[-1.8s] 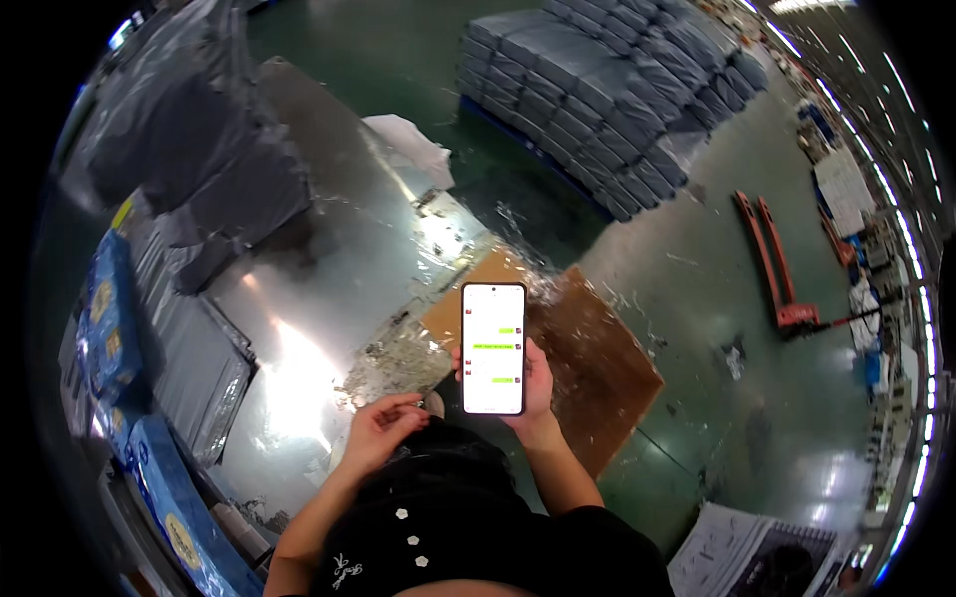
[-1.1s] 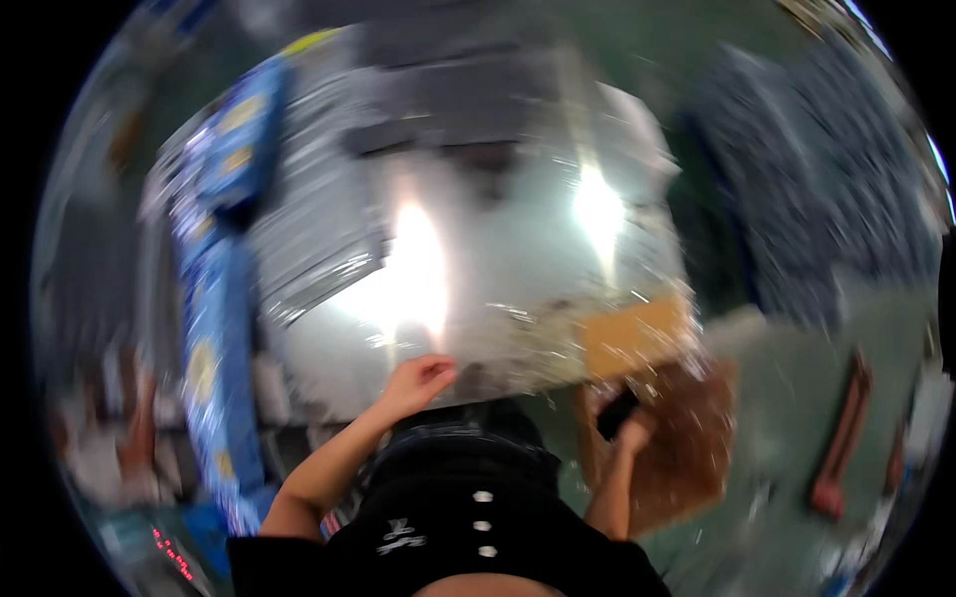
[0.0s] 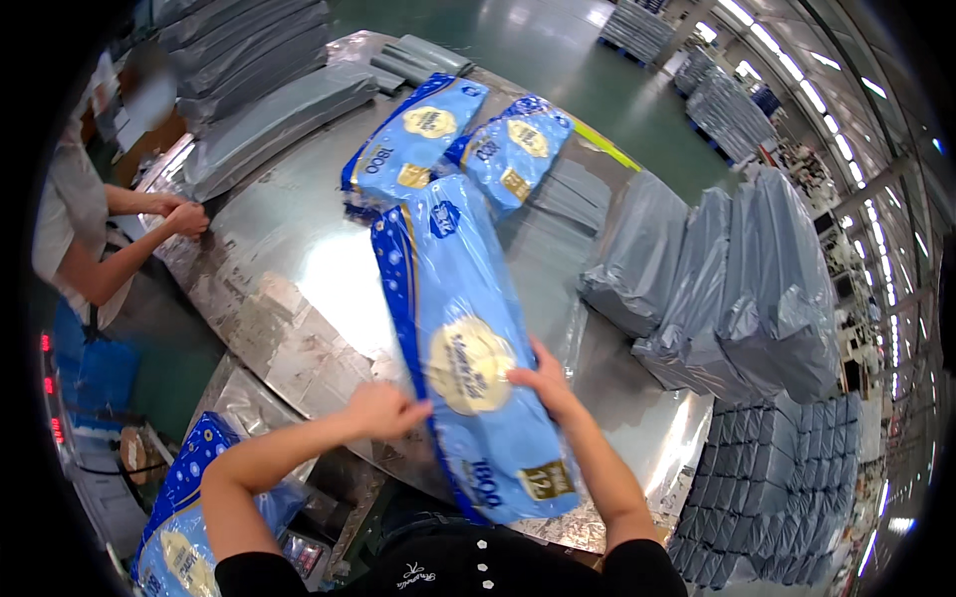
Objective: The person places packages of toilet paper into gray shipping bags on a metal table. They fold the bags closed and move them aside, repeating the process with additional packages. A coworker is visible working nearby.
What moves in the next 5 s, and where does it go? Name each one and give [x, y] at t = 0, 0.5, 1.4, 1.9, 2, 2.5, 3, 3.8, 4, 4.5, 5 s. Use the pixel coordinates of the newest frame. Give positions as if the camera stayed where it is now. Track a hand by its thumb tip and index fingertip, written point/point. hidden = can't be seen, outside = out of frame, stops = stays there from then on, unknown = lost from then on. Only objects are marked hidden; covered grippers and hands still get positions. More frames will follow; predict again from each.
blue toilet paper package: [468, 355] [626, 428] [608, 446] [545, 465] [546, 465] [562, 451] [529, 349] [519, 378] [524, 392] hidden hidden
gray shipping bag: [550, 261] [550, 261] [535, 277] [541, 281] [538, 281] [561, 279] [569, 215] [578, 252] [578, 259] [508, 373] [544, 343]
blue toilet paper package: [515, 152] [517, 149] [516, 129] stops
left hand: [422, 410]/[406, 399] [507, 211]/[531, 199] [468, 339]/[476, 328] [477, 326]/[479, 320] [467, 340]/[472, 336] [478, 318]/[480, 311] [483, 254]/[485, 246] [494, 280]/[498, 266] [502, 300]/[506, 280] [420, 489]/[427, 476] [444, 468]/[437, 447]
right hand: [509, 373]/[518, 335] [617, 491]/[665, 458] [675, 506]/[654, 472] [600, 492]/[569, 484] [600, 491]/[569, 484] [600, 469]/[570, 465] [572, 360]/[573, 353] [576, 356]/[573, 355] [573, 360]/[575, 358] [532, 516]/[532, 515] [550, 477]/[553, 469]

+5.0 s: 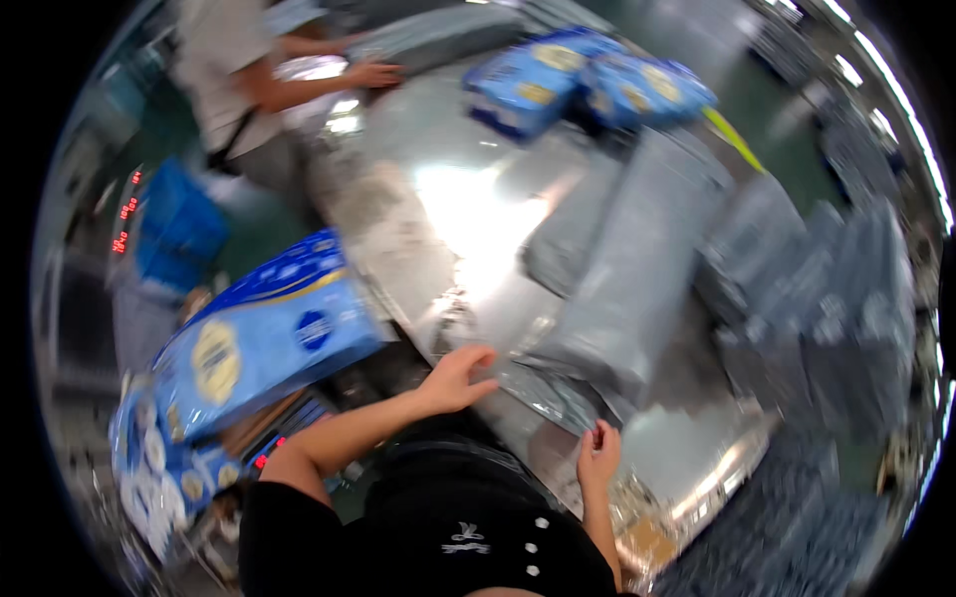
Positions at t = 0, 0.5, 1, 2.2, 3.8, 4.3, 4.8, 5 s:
gray shipping bag: [630, 276] [626, 271] [615, 260] [624, 272] [624, 272] [636, 265] [651, 248] [648, 242]
blue toilet paper package: [257, 340] [298, 330] [447, 147] stops
left hand: [490, 377]/[491, 354] [344, 233]/[328, 251] [545, 316]/[529, 257] [507, 367]/[514, 368] [480, 369]/[481, 367] [535, 348]/[546, 346] [536, 328]/[534, 323] [531, 296]/[514, 295]
right hand: [590, 433]/[596, 426] [576, 397]/[585, 385] [573, 383]/[583, 370] [513, 361]/[516, 360] [603, 507]/[604, 509] [549, 417]/[551, 401] [598, 356]/[605, 345] [617, 339]/[649, 327]

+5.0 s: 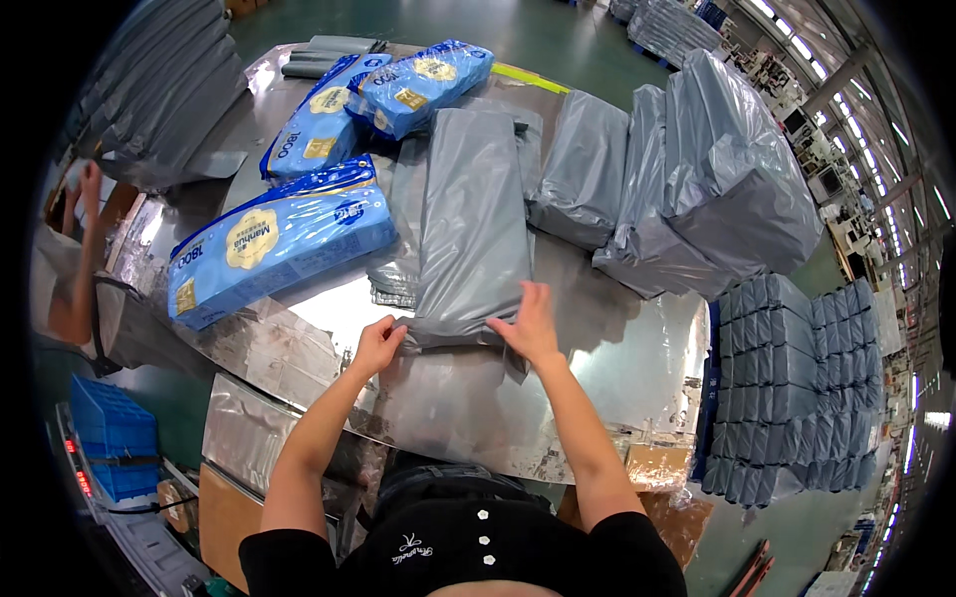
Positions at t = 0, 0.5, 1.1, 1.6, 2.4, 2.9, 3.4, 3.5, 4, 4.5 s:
gray shipping bag: [472, 227] [471, 233] [505, 199] [585, 138] stops
left hand: [406, 330]/[393, 338] [405, 323]/[400, 328] [461, 236]/[465, 220] [533, 344]/[528, 324] unknown
right hand: [498, 322]/[519, 296] [549, 327]/[551, 326] [583, 288]/[572, 268] [522, 310]/[519, 295] outside outside unknown

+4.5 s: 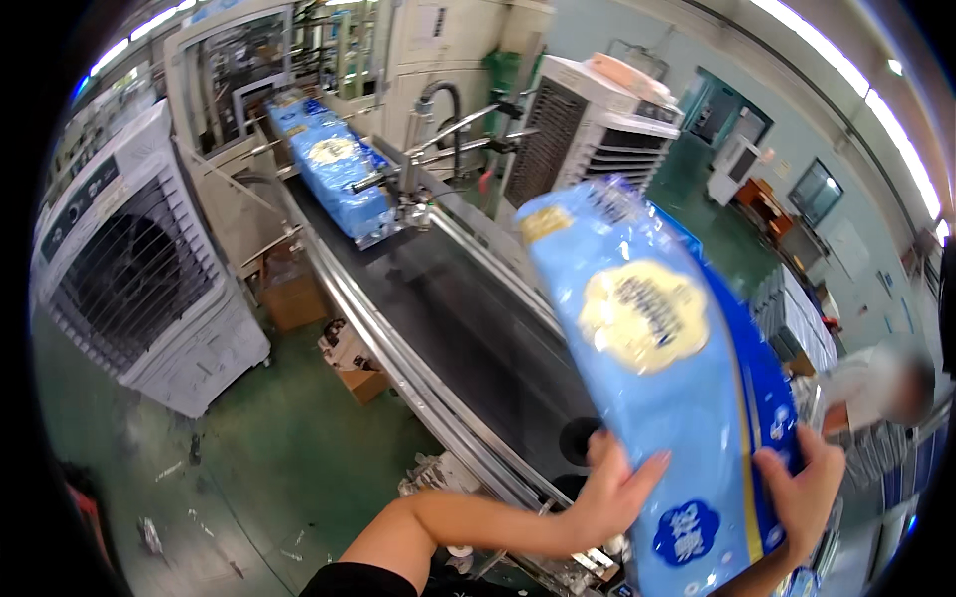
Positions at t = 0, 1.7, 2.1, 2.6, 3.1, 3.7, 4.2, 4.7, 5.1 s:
three blue-wrapped toilet rolls: hidden [718, 520] [718, 520] [718, 520] [706, 527] outside outside outside [527, 531]
left hand: [656, 432]/[639, 390] [241, 374]/[246, 375] [314, 427]/[319, 428] [524, 596]/[531, 595] [700, 547]/[733, 515] outside/[704, 594] outside outside/[483, 591] [546, 527]/[544, 530]
right hand: [757, 430]/[783, 417] [463, 313]/[480, 323] outside outside [703, 596]/[746, 584] outside outside outside outside

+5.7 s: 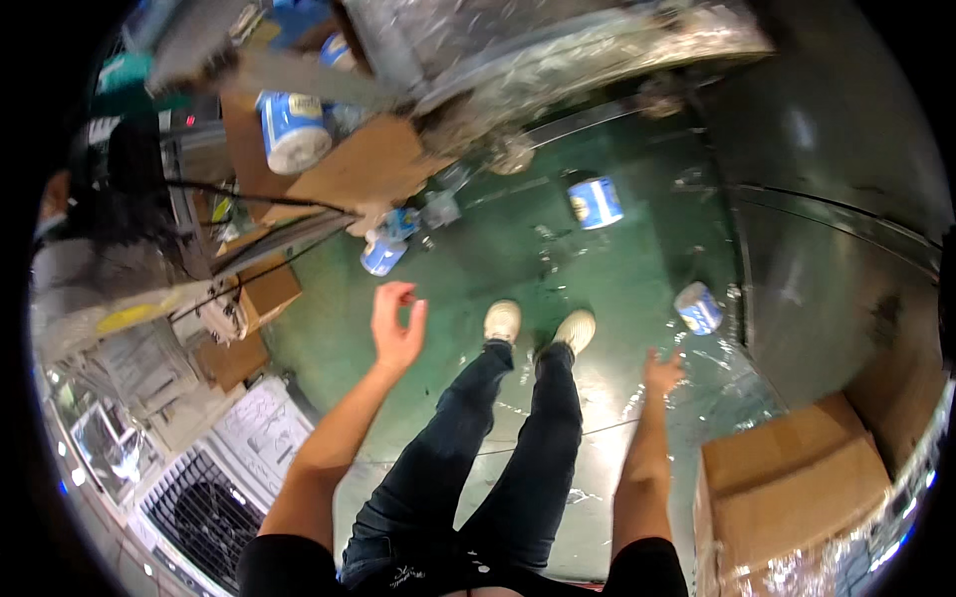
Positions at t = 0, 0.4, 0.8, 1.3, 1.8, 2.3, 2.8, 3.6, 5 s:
blue-wrapped toilet roll: [382, 254] [385, 249] [419, 280] [529, 236] [369, 224] [299, 294] [387, 267] [282, 198] hidden
blue-wrapped toilet roll: [698, 309] [714, 306] [673, 284] [554, 209] [410, 305] hidden hidden hidden hidden
blue-wrapped toilet roll: [595, 203] [595, 203] [595, 203] [574, 211] [408, 369] [252, 191] hidden hidden hidden
left hand: [411, 296]/[402, 282] [387, 260]/[358, 262] [408, 281]/[411, 276] [498, 225]/[529, 220] [443, 297]/[443, 253] [291, 215]/[227, 184] [457, 422]/[447, 389] [466, 417]/[463, 405] unknown
right hand: [649, 348]/[680, 349] [700, 300]/[731, 306] [687, 284]/[696, 281] [584, 220]/[570, 211] [428, 330]/[398, 304] [422, 144]/[421, 142] [392, 298]/[381, 280] [308, 261]/[295, 219] unknown

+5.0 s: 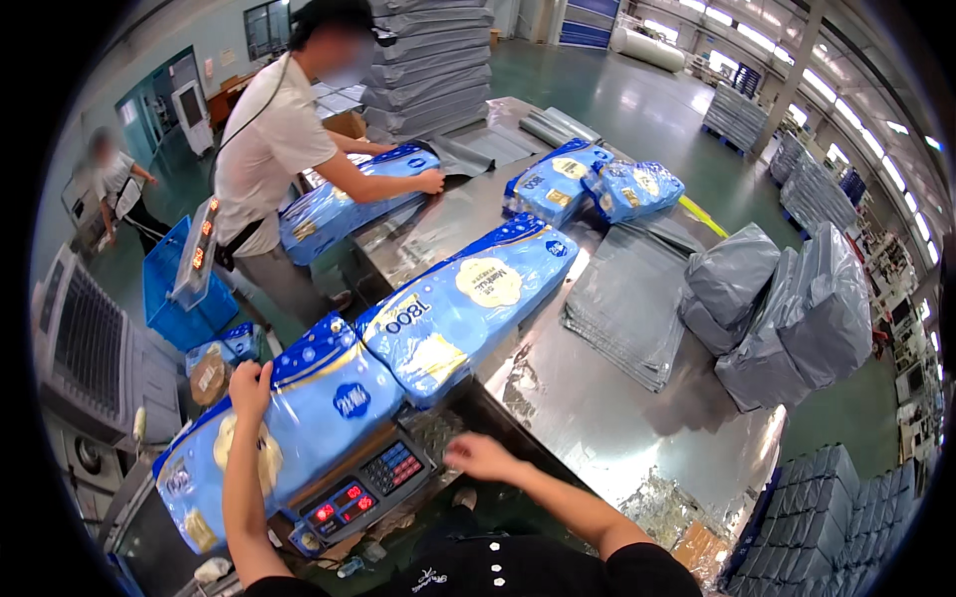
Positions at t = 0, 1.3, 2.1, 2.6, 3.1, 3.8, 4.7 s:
blue toilet paper package: [471, 303] [509, 280] [479, 241] stops
blue toilet paper package: [276, 433] [727, 404] [668, 413] [659, 391] [640, 362] [603, 413] hidden
gray shipping bag: [627, 298] [627, 298] [639, 285] [653, 260] [664, 253] [647, 303] [637, 325]
left hand: [269, 365]/[260, 379] [528, 324]/[536, 280] [614, 300]/[616, 295] [622, 292]/[621, 290] [618, 272]/[618, 261] [579, 364]/[578, 366] [573, 414]/[565, 416]
right hand: [447, 460]/[454, 449] [723, 437]/[770, 412] [716, 431]/[703, 422] [673, 385]/[664, 386] [684, 323]/[688, 319] [648, 412]/[648, 405] [608, 402]/[610, 391]

